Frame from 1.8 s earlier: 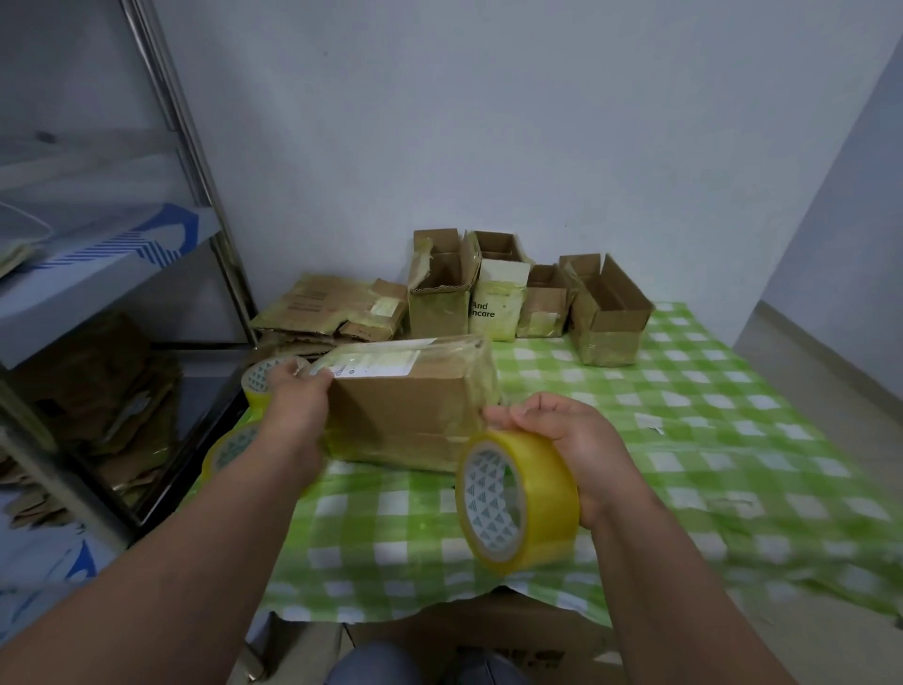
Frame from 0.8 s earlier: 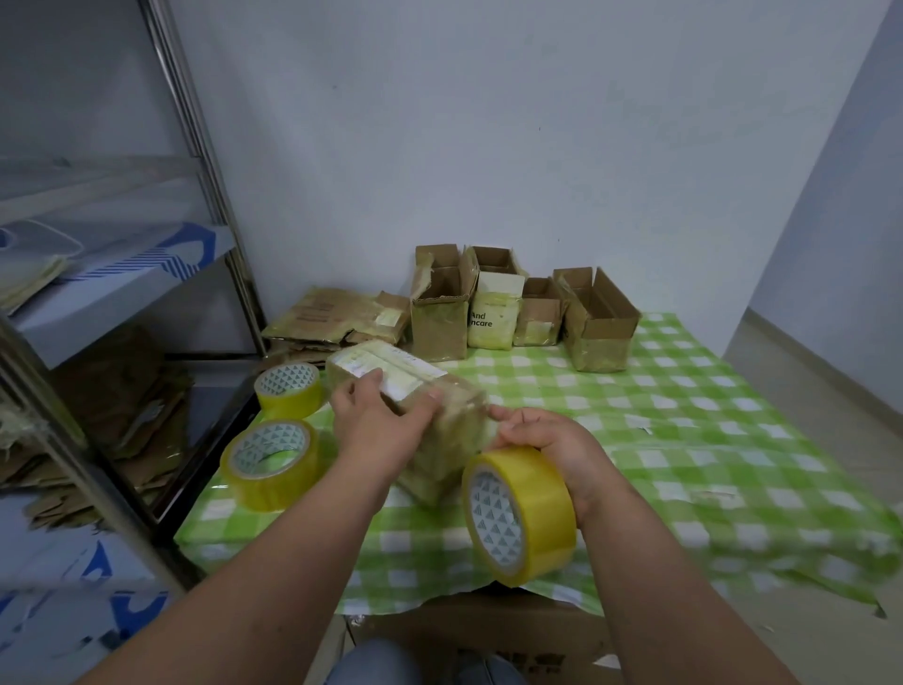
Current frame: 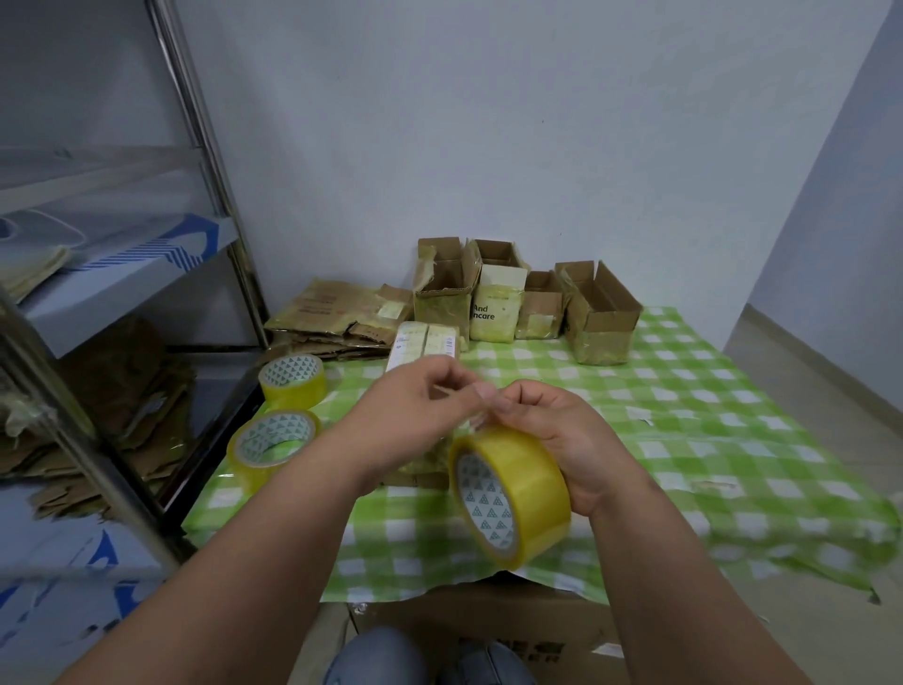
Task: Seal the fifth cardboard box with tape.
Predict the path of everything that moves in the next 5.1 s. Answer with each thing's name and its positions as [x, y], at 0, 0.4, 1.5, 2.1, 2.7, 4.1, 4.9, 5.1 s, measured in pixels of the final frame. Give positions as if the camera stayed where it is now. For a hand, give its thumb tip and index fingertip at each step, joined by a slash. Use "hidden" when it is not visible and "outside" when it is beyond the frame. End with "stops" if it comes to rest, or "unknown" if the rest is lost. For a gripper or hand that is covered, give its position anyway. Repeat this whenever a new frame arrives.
long cardboard box with white label: [422, 379] [422, 379] [422, 379] [422, 379] [422, 379] [405, 398] stops
yellow packing tape roll: [509, 496] [506, 516] [468, 469] [524, 442] [532, 429] [488, 465] [470, 459] [479, 473]
left hand: [496, 390]/[488, 393] [476, 440]/[464, 450] [355, 399]/[357, 413] [309, 385]/[306, 387] [330, 411]/[326, 419] [359, 416]/[378, 385] [380, 426]/[385, 394] [368, 427]/[388, 392]
right hand: [484, 408]/[487, 419] [473, 426]/[473, 450] [506, 465]/[503, 471] [537, 407]/[533, 420] [519, 378]/[530, 400] [462, 410]/[452, 426] [447, 419]/[453, 423] [457, 406]/[473, 446]

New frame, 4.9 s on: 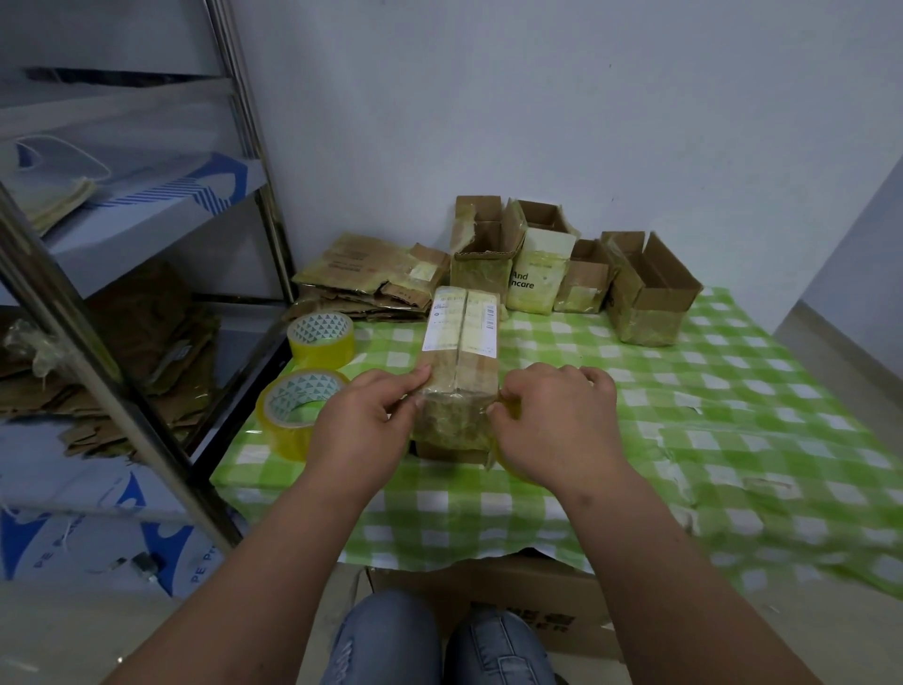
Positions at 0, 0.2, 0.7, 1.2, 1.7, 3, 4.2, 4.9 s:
long cardboard box with white label: [460, 370] [460, 371] [458, 369] [459, 369] [459, 372] [506, 351] [504, 349] [492, 338]
yellow packing tape roll: [514, 438] [526, 454] [516, 452] hidden hidden [483, 447] [459, 442] [464, 442]
green utility knife: [563, 425] [563, 425] [563, 425] [563, 425] [563, 425] [563, 425] [563, 425] [532, 440]
left hand: [419, 395]/[426, 362] [406, 395]/[429, 360] [434, 394]/[429, 366] [439, 399]/[432, 366] [452, 400]/[428, 371] [462, 379]/[437, 320] [435, 344]/[414, 309] [451, 387]/[427, 379]
right hand: [492, 394]/[497, 398] [506, 381]/[520, 425] [465, 391]/[508, 408] [477, 389]/[502, 404] [485, 394]/[500, 412] [482, 438]/[475, 421] [464, 444]/[452, 442] [543, 436]/[531, 419]

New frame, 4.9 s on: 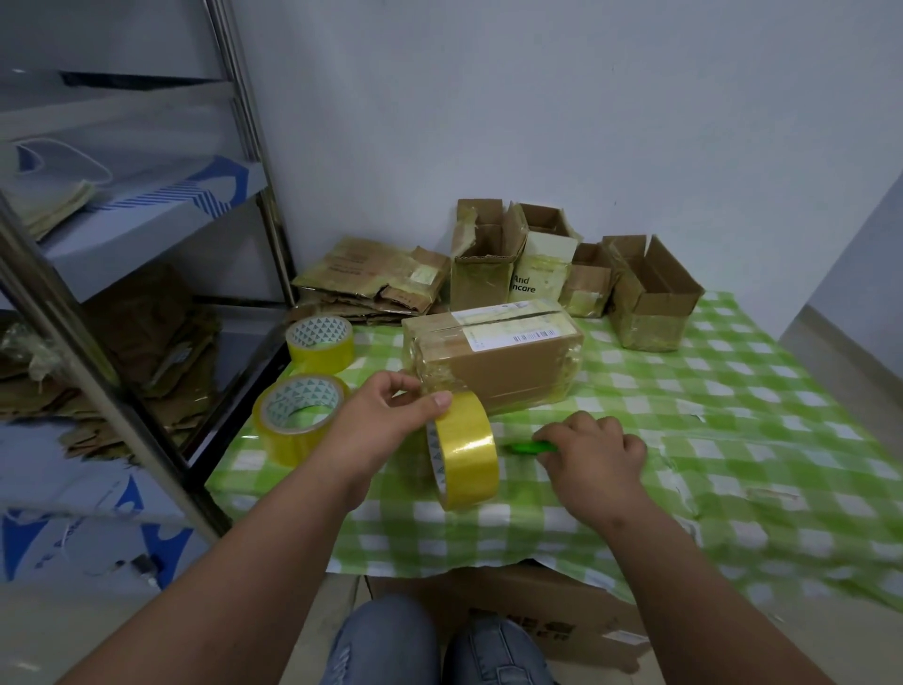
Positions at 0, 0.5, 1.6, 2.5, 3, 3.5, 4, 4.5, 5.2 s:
green utility knife: [531, 448] [504, 383] [448, 378] [431, 379] [429, 377] [439, 378] [503, 391] [508, 432] hidden
left hand: [448, 393]/[424, 384] [458, 411]/[443, 394] [446, 409]/[440, 394] [440, 405]/[438, 393] [443, 407]/[432, 398] [448, 409]/[438, 395] [435, 415]/[431, 400] [451, 414]/[453, 393] [462, 415]/[462, 401]
right hand: [542, 443]/[531, 425] [511, 394]/[501, 374] [458, 365]/[449, 364] [441, 362]/[431, 364] [438, 359]/[432, 363] [450, 365]/[446, 373] [508, 377]/[503, 382] [521, 404]/[517, 388] [449, 394]/[464, 395]

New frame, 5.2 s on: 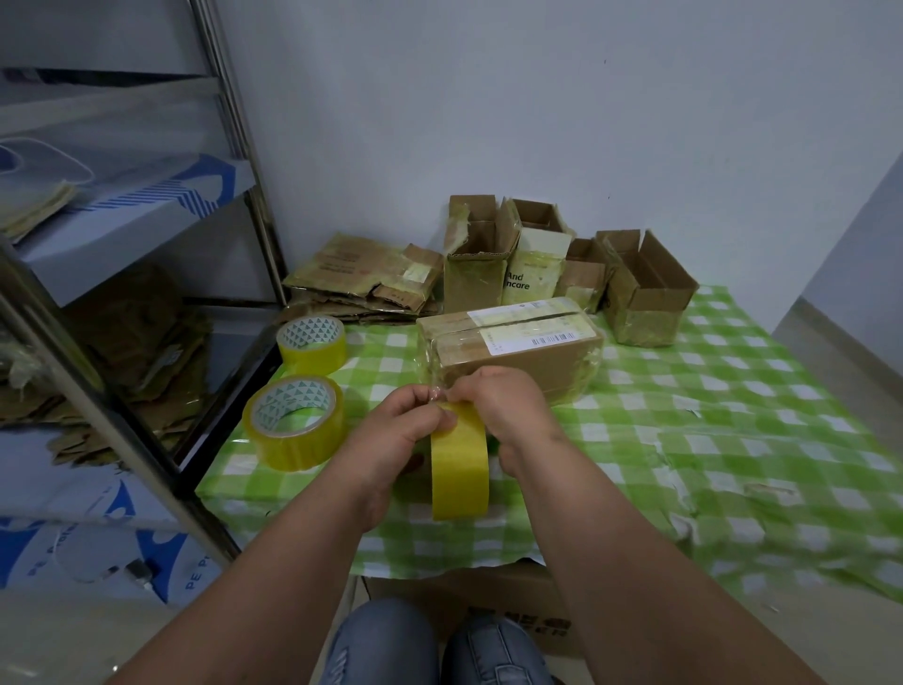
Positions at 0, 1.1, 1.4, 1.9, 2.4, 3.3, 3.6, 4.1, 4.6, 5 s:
long cardboard box with white label: [508, 353] [490, 334] [510, 345] [510, 345] [510, 345] [510, 345] [510, 345] [508, 347] [499, 345] [500, 344]
yellow packing tape roll: [460, 460] [460, 462] [464, 465] [450, 463] [457, 443] [448, 450] [435, 463] [432, 473] stops
left hand: [456, 416]/[456, 402] [424, 337]/[419, 308] [477, 402]/[448, 362] [463, 429]/[461, 401] [459, 403]/[445, 357] [426, 372]/[424, 386] [393, 409]/[398, 416] [441, 329]/[403, 331] [438, 316]/[419, 305] [431, 302]/[426, 304]
right hand: [443, 395]/[458, 395] [461, 387]/[460, 403] [471, 389]/[467, 400] [470, 383]/[469, 383] [481, 358]/[476, 369] [451, 388]/[490, 341] [402, 474]/[445, 377] [545, 355]/[571, 336] [575, 305]/[583, 329] [571, 317]/[569, 308]

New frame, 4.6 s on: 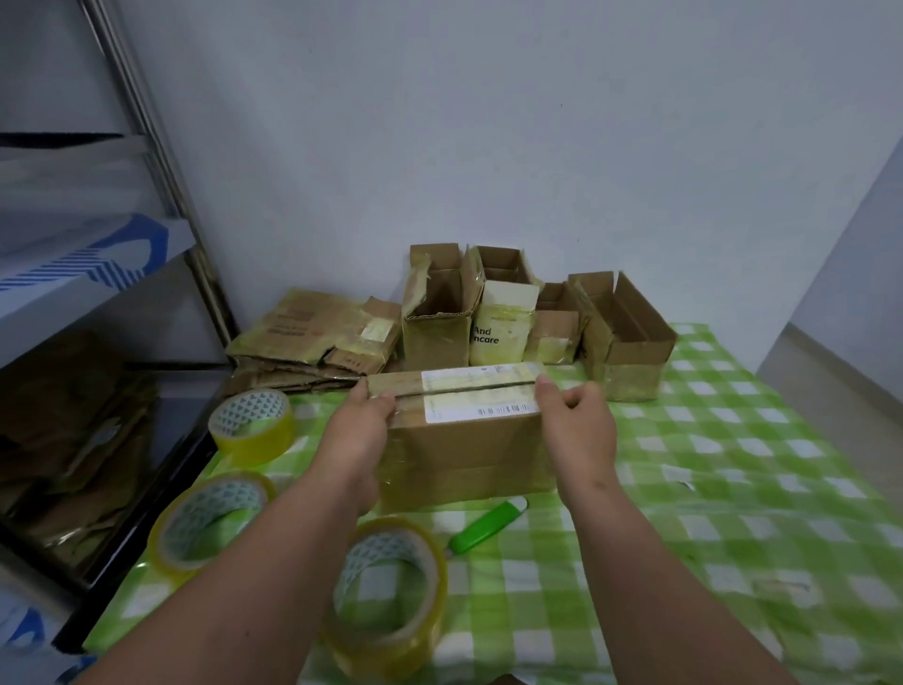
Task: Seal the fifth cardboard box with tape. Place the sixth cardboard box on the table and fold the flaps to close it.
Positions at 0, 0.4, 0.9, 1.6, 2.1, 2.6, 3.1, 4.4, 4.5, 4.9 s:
long cardboard box with white label: [457, 432] [460, 428] [459, 430] [461, 432] [466, 431] [476, 411] [500, 413] [811, 391] [800, 383] [682, 350]
left hand: [391, 392]/[373, 376] [384, 375]/[380, 374] [386, 388]/[397, 384] [397, 373]/[364, 341] [455, 442]/[422, 365] [447, 451]/[411, 337] [467, 404]/[398, 318] [680, 400]/[673, 332] [678, 390]/[670, 330] [634, 358]/[633, 313]
right hand: [544, 374]/[555, 399] [542, 383]/[540, 369] [533, 372]/[529, 371] [531, 364]/[538, 336] [472, 420]/[485, 364] [554, 375]/[549, 390] [567, 411]/[564, 411] [804, 420]/outside [792, 412]/outside [680, 369]/[748, 375]

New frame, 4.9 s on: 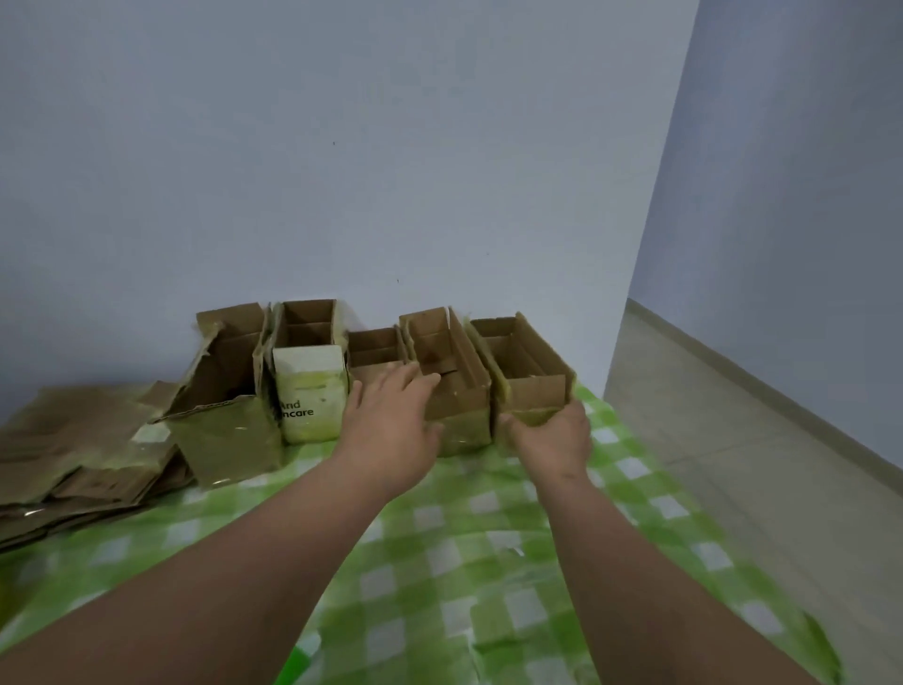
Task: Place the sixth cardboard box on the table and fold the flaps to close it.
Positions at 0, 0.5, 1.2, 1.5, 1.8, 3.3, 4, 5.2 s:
long cardboard box with white label: [519, 379] [510, 369] [528, 359] stops
worn cardboard box with barcode label: [85, 443] [85, 443] [85, 443] [85, 443] [68, 443] [172, 510] [173, 533] [196, 540]
left hand: [440, 414]/[437, 361] [445, 432]/[446, 370] [51, 570]/[85, 489] outside outside outside outside [36, 511]/[79, 434]
right hand: [501, 411]/[571, 401] [503, 434]/[550, 387] [220, 571]/[207, 495] [99, 558]/[90, 507] [115, 507]/[107, 468] [233, 486]/[248, 431] [136, 509]/[188, 459] [186, 483]/[207, 406]

